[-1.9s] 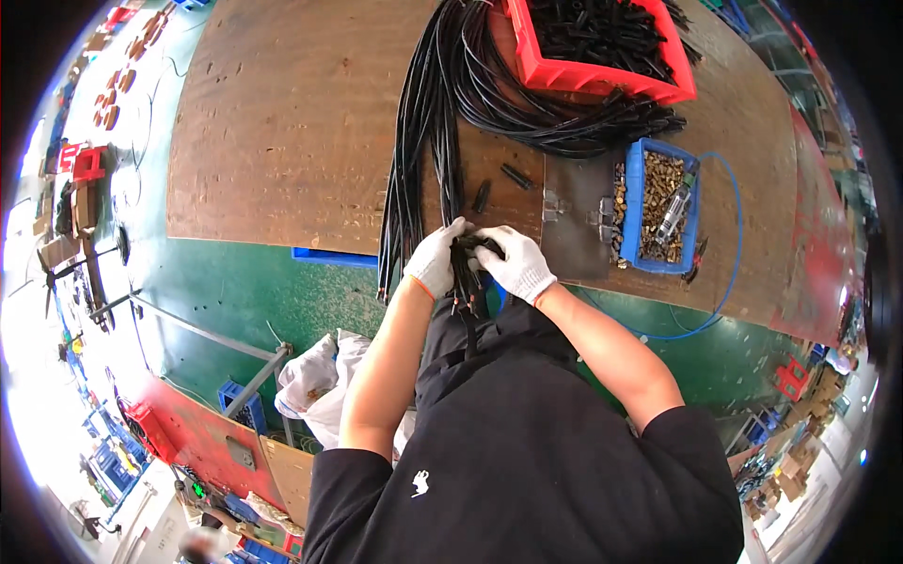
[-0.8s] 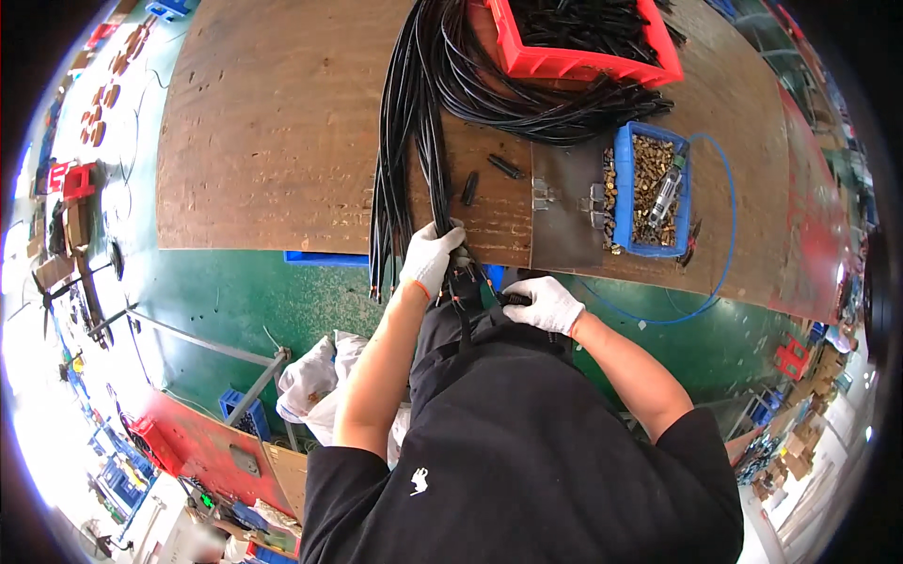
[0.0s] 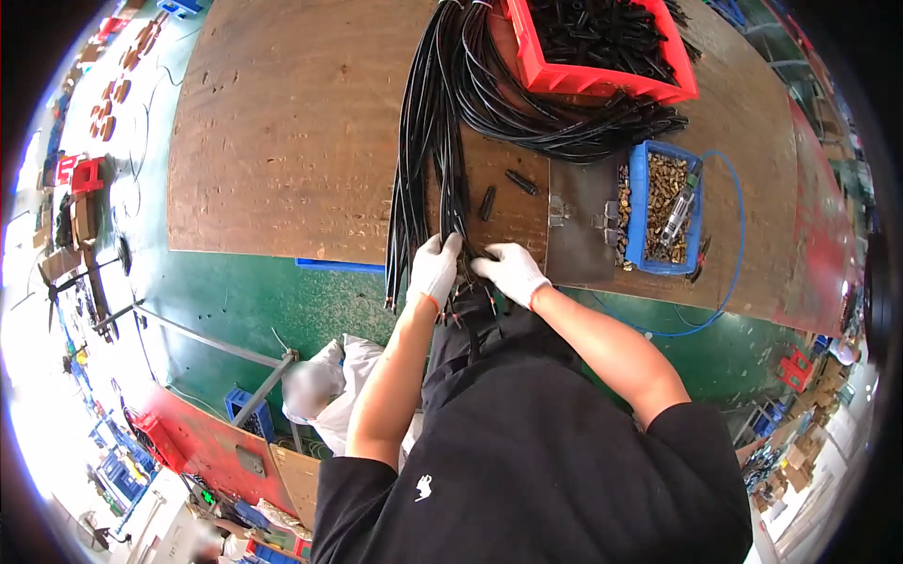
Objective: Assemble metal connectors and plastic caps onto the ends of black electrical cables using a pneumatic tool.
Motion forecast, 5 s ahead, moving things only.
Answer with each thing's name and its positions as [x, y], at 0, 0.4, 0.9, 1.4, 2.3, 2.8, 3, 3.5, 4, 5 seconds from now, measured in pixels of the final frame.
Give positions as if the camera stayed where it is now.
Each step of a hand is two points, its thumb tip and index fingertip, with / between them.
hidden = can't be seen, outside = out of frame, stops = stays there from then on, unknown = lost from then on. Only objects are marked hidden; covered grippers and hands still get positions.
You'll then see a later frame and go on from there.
small bunch of black plastic caps: [485, 258] [467, 207] [510, 278] [530, 305] [521, 303] [492, 267] [487, 256] [474, 227] [517, 275] [527, 294]
left hand: [457, 234]/[461, 245] [438, 234]/[447, 245] [471, 242]/[474, 237] [473, 235]/[474, 233] [473, 233]/[473, 233] [464, 237]/[468, 244] [451, 234]/[457, 245] [464, 232]/[472, 239] [475, 242]/[476, 236] [485, 236]/[483, 233]
right hand: [476, 263]/[482, 266] [467, 171]/[457, 192] [500, 289]/[498, 279] [528, 318]/[523, 297] [515, 317]/[508, 299] [482, 274]/[479, 272] [460, 211]/[462, 215] [468, 225]/[464, 220] [510, 286]/[504, 274] [520, 305]/[513, 292]

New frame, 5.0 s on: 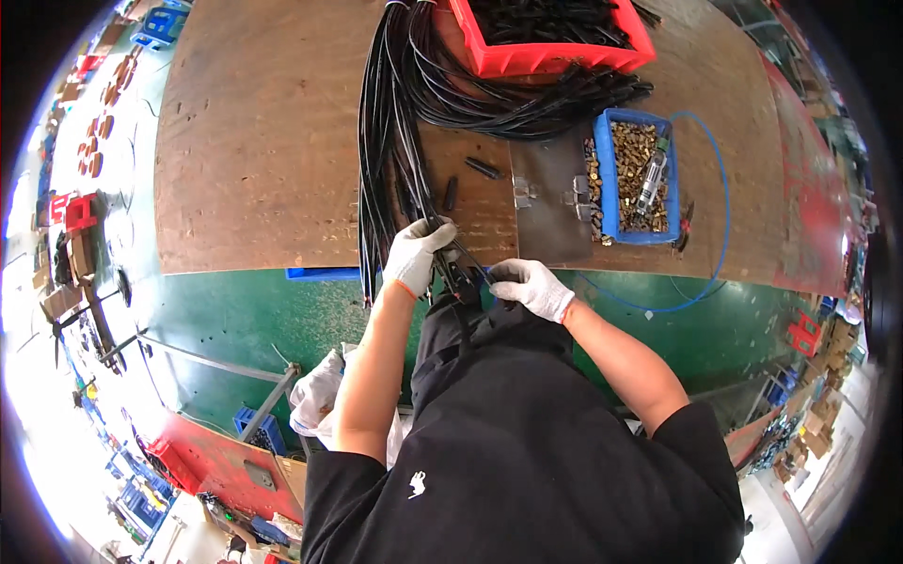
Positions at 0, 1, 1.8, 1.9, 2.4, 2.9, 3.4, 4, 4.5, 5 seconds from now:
black plastic cap: [483, 166] hidden [524, 280] [526, 281] [517, 276] [479, 236] [450, 182] [481, 223] [453, 245] [465, 289]
left hand: [449, 225]/[448, 223] [414, 237]/[422, 237] [456, 213]/[457, 226] [460, 211]/[461, 225] [477, 211]/[479, 221] [467, 223]/[471, 227] [398, 226]/[360, 221] [404, 229]/[407, 226] [407, 226]/[394, 228] [396, 220]/[400, 230]
right hand: [494, 291]/[487, 279] [454, 187]/[470, 187] [522, 296]/[512, 279] [521, 296]/[512, 279] [506, 287]/[502, 277] [467, 241]/[471, 230] [445, 181]/[456, 175] [476, 221]/[476, 219] [448, 250]/[451, 243] [464, 301]/[456, 284]

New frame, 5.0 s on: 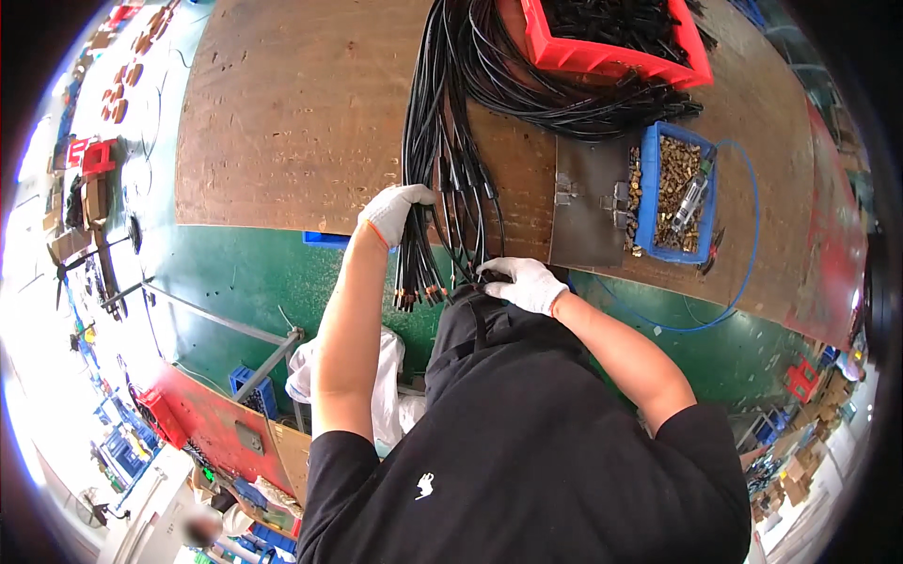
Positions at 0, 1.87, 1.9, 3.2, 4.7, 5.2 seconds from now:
bundle of black cables: [437, 82] [435, 82] [438, 77] [425, 81] [418, 86] [419, 85]
black plastic cap: [492, 278] [453, 215] [454, 201] hidden hidden hidden
handful of black plastic caps: hidden hidden hidden hidden [584, 28] [617, 18]
left hand: [430, 197]/[433, 207] [431, 197]/[435, 202] [429, 195]/[434, 201] [421, 220]/[421, 216] [414, 225]/[413, 222] [415, 223]/[413, 219]
right hand: [488, 289]/[481, 271] [441, 219]/[447, 216] [440, 203]/[447, 201] [590, 51]/[605, 27] [580, 41]/[576, 26] [605, 13]/[607, 3]

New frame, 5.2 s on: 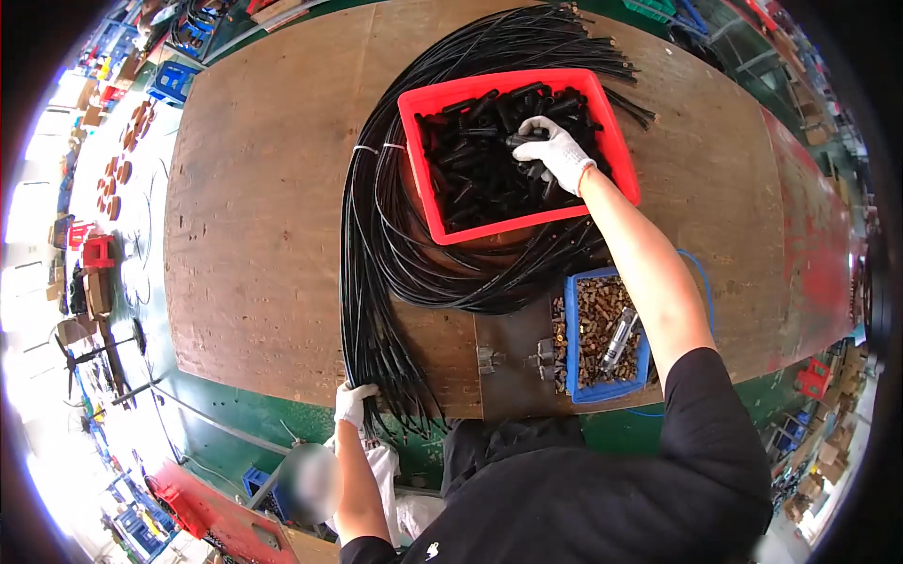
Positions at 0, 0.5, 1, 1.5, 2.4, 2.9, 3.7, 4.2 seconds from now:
bundle of black cables: [360, 254] [366, 252] [358, 279] [361, 280] [365, 274] [362, 298] [362, 293] [358, 283]
handful of black plastic caps: [532, 152] [543, 162] [432, 400] [441, 394] [454, 380] [473, 447] [469, 453] [430, 368]
left hand: [373, 387]/[372, 383] [376, 383]/[376, 378] [391, 381]/[398, 378] [416, 387]/[417, 369] [403, 384]/[408, 376] [398, 390]/[401, 387] [408, 390]/[407, 383] [390, 388]/[395, 383]
right hand: [517, 153]/[521, 135] [529, 147]/[539, 128] [424, 416]/[411, 389] [414, 397]/[415, 386] [434, 367]/[436, 368] [458, 460]/[466, 430] [441, 464]/[449, 446] [399, 360]/[405, 365]

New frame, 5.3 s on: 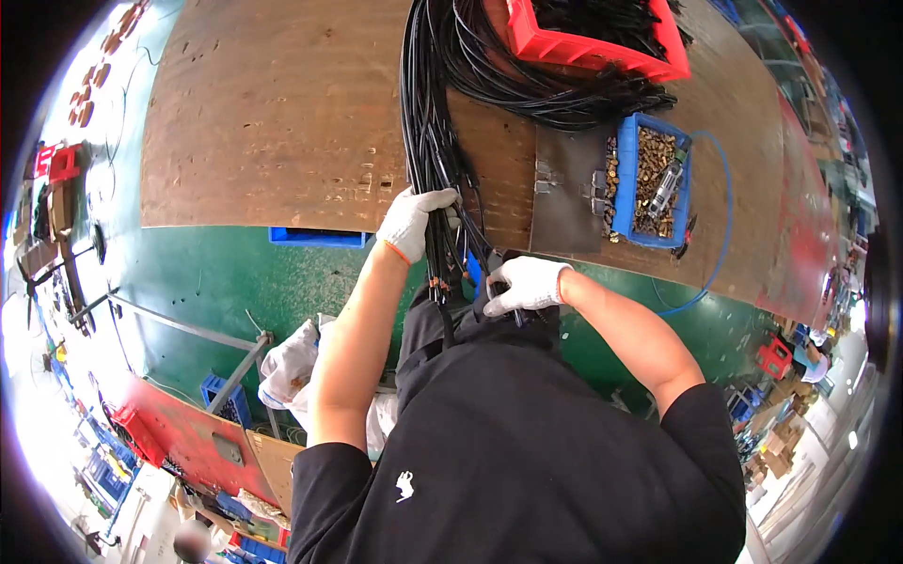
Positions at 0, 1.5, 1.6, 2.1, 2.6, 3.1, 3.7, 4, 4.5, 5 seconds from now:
handful of black plastic caps: [514, 299] [487, 175] [481, 195] [473, 208] [514, 296] [512, 300] [501, 292] [476, 229] [482, 198] [459, 226]
left hand: [451, 193]/[454, 195] [442, 185]/[445, 195] [446, 186]/[451, 191] [432, 189]/[442, 188] [441, 194]/[443, 193] [445, 193]/[445, 194] [454, 198]/[453, 196] [422, 199]/[422, 204] [434, 190]/[440, 197] [433, 186]/[441, 193]
right hand: [489, 312]/[496, 289] [461, 154]/[455, 150] [452, 169]/[447, 162] [450, 178]/[445, 179] [491, 296]/[489, 275] [490, 302]/[488, 281] [466, 285]/[464, 278] [438, 200]/[439, 209] [463, 179]/[451, 172] [441, 199]/[434, 190]

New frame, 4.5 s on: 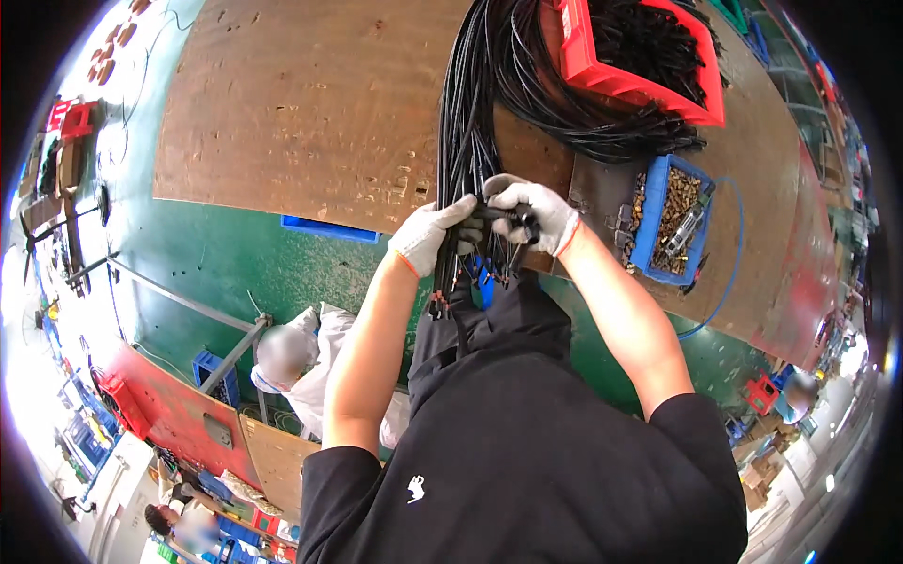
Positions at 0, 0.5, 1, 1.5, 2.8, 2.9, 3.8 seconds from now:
handful of black plastic caps: [516, 220] [490, 244] [526, 298] [528, 316] [509, 196] [505, 199] [516, 286]
left hand: [470, 206]/[474, 213] [470, 202]/[475, 209] [465, 207]/[466, 210] [472, 206]/[475, 211] [451, 204]/[456, 212] [462, 203]/[466, 212] [467, 212]/[469, 210]
right hand: [500, 199]/[489, 190] [476, 216]/[469, 205] [493, 280]/[491, 277] [498, 309]/[502, 296] [474, 166]/[476, 177] [476, 162]/[475, 169] [498, 293]/[499, 265]

